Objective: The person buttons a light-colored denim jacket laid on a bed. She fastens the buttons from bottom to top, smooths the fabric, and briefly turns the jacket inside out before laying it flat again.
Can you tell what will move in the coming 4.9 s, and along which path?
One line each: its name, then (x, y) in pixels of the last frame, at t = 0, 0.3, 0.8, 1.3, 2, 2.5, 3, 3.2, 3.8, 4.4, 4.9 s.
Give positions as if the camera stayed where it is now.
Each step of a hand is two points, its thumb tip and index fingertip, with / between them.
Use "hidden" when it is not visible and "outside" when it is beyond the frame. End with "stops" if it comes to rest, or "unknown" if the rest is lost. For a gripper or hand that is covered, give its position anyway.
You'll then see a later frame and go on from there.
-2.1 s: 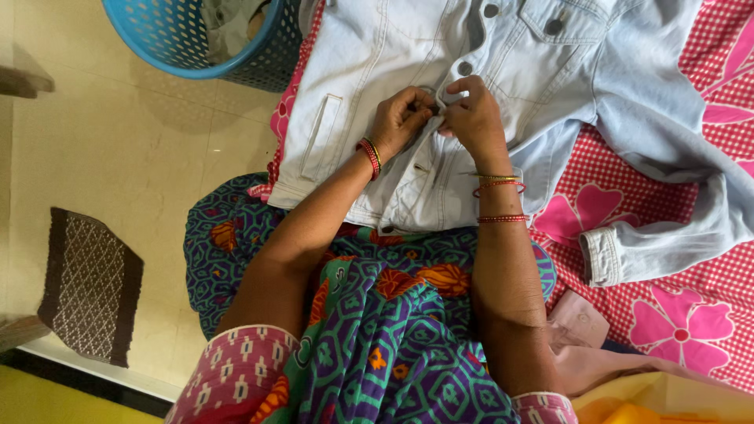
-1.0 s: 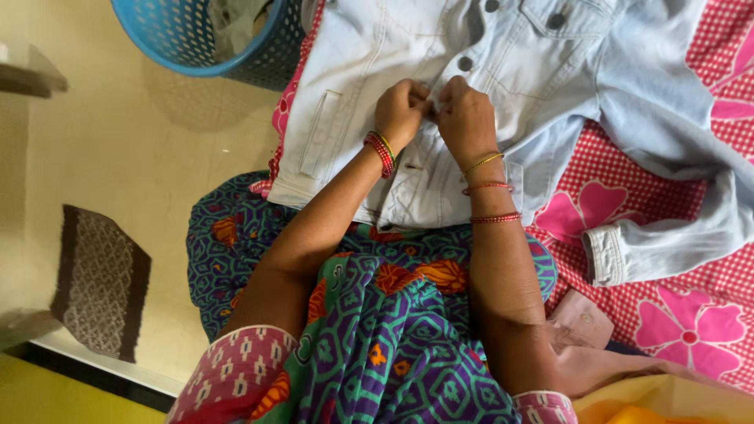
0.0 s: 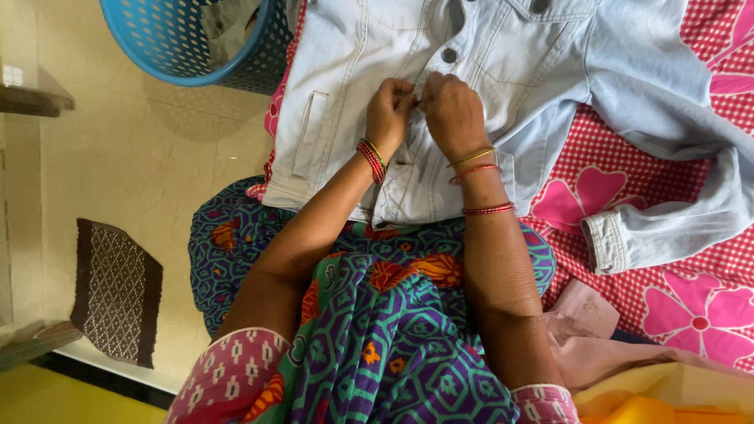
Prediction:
light blue denim jacket: (455, 49) (456, 54) (457, 56) (460, 57) (459, 56) (450, 63) (434, 99) (440, 93) (439, 86) (420, 90) (428, 89)
left hand: (411, 97)/(409, 89) (415, 106)/(416, 90) (426, 109)/(420, 94) (426, 119)/(427, 100) (429, 111)/(422, 96) (417, 134)/(409, 110) (394, 207)/(383, 170) (389, 186)/(395, 164) (402, 169)/(398, 162) (381, 162)/(382, 152) (388, 168)/(384, 162)
right hand: (425, 93)/(430, 94) (435, 96)/(433, 94) (432, 101)/(432, 100) (444, 93)/(441, 93) (441, 95)/(443, 90) (444, 122)/(442, 114) (407, 168)/(430, 164) (424, 171)/(434, 164) (412, 179)/(419, 178) (404, 190)/(401, 174) (405, 175)/(411, 165)

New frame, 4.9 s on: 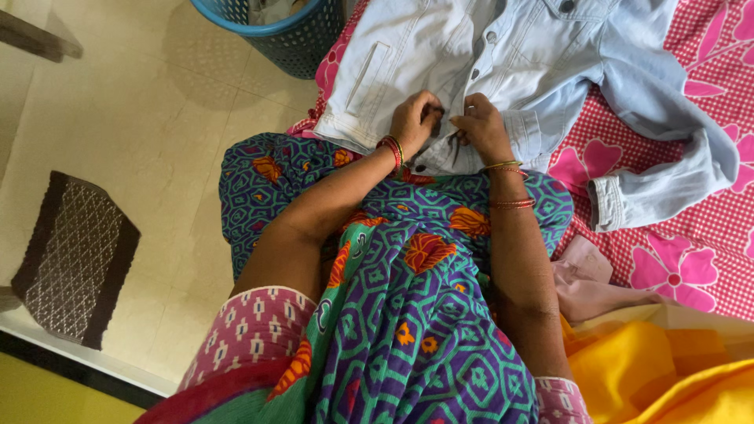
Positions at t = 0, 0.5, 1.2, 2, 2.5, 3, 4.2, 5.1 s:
left hand: (437, 112)/(436, 106) (439, 117)/(439, 109) (441, 120)/(441, 115) (439, 119)/(440, 116) (441, 120)/(440, 114) (436, 118)/(441, 113) (435, 117)/(436, 110) (444, 130)/(440, 115)
right hand: (453, 119)/(460, 111) (449, 110)/(458, 101) (466, 105)/(460, 89) (452, 115)/(459, 103) (452, 113)/(461, 100) (453, 113)/(459, 95) (450, 114)/(455, 107) (456, 111)/(455, 112)

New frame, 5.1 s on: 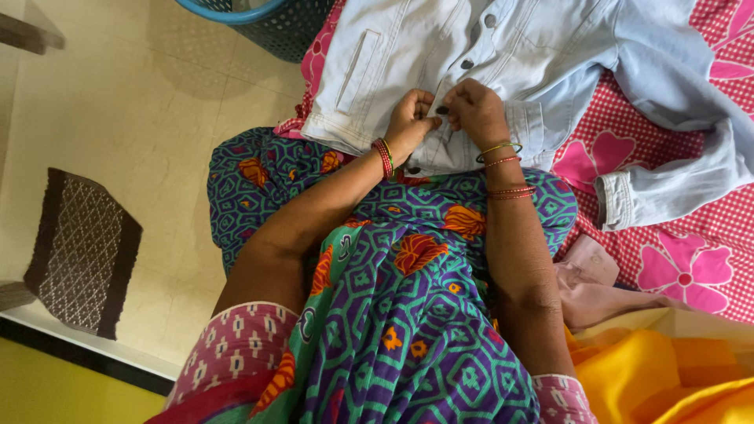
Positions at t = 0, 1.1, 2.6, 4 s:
light blue denim jacket: (488, 33) (495, 32) (496, 37) (508, 10)
left hand: (439, 121)/(435, 104) (443, 120)/(439, 105) (447, 115)/(441, 98) (458, 81)/(459, 68)
right hand: (452, 101)/(451, 102) (450, 105)/(454, 102) (455, 96)/(456, 82) (473, 60)/(503, 33)

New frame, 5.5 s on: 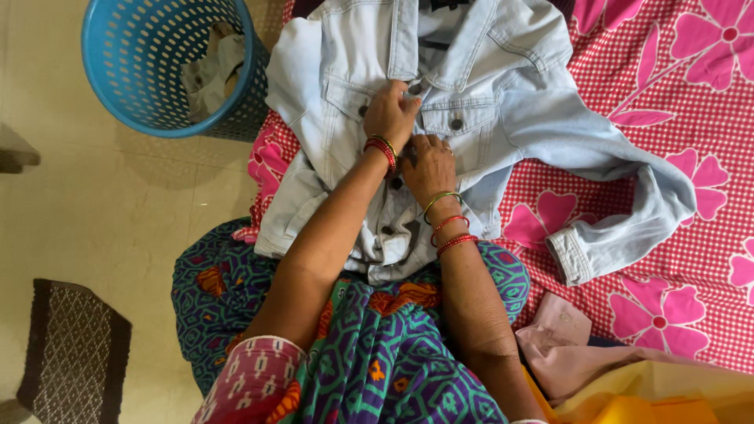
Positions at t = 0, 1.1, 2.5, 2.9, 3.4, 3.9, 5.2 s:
left hand: (417, 103)/(404, 93) (413, 112)/(408, 121) (416, 104)/(418, 110) (413, 108)/(402, 115) (417, 103)/(414, 117) (426, 131)/(427, 107) (338, 75)/(338, 42)
right hand: (406, 160)/(413, 144) (420, 125)/(434, 131) (434, 112)/(436, 112) (419, 131)/(427, 127) (422, 123)/(433, 125) (439, 117)/(427, 125) (471, 101)/(472, 93)

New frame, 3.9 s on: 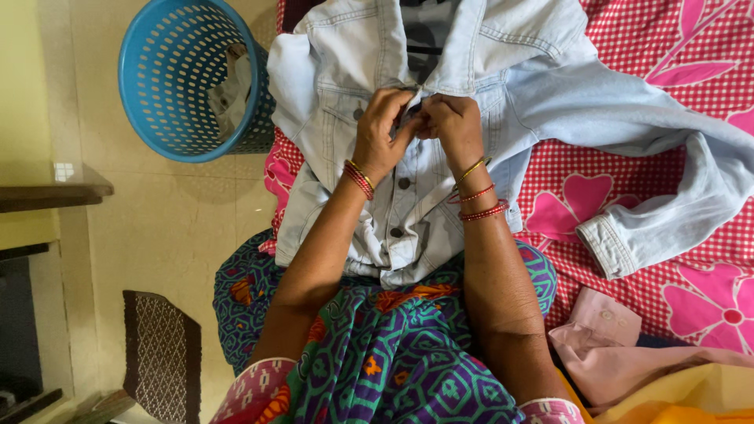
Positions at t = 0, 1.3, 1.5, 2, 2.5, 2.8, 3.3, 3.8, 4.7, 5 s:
light blue denim jacket: (412, 139) (409, 132) (409, 136) (387, 185) (332, 267) (356, 229) (403, 200) (406, 184) (401, 194) (373, 223)
black plastic hanger: (426, 2) (418, 3) (420, 39) (399, 151) (301, 305) (307, 358) (398, 253) hidden outside outside
left hand: (417, 117)/(412, 92) (333, 76)/(328, 43) (334, 119)/(332, 86) (336, 185)/(335, 163) (241, 251)/(228, 226) (231, 186)/(235, 174) (335, 201)/(329, 181) (356, 208)/(347, 179) (287, 188)/(283, 173) (323, 270)/(331, 252)
right hand: (430, 101)/(420, 111) (461, 79)/(463, 70) (469, 84)/(472, 76) (462, 177)/(540, 166) (464, 225)/(442, 209) (539, 243)/(526, 213) (617, 207)/(621, 182) outside (545, 115)/(530, 75) (532, 197)/(499, 160)

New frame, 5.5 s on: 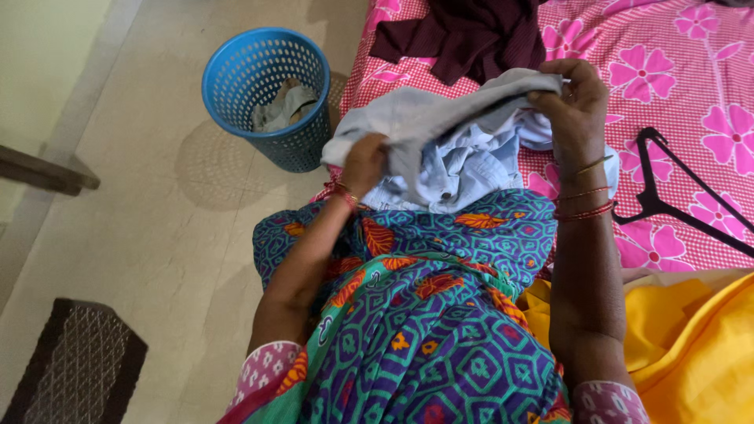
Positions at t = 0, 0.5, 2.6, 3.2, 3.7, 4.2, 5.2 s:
light blue denim jacket: (438, 141) (415, 161) (452, 86) (441, 89) (457, 77) (468, 68) (425, 205)
left hand: (382, 148)/(385, 135) (255, 85)/(260, 86) outside (321, 6)/outside outside outside (335, 124)/(353, 101)
right hand: (532, 96)/(543, 71) (485, 145)/(479, 128) outside outside outside outside (543, 137)/(547, 131)

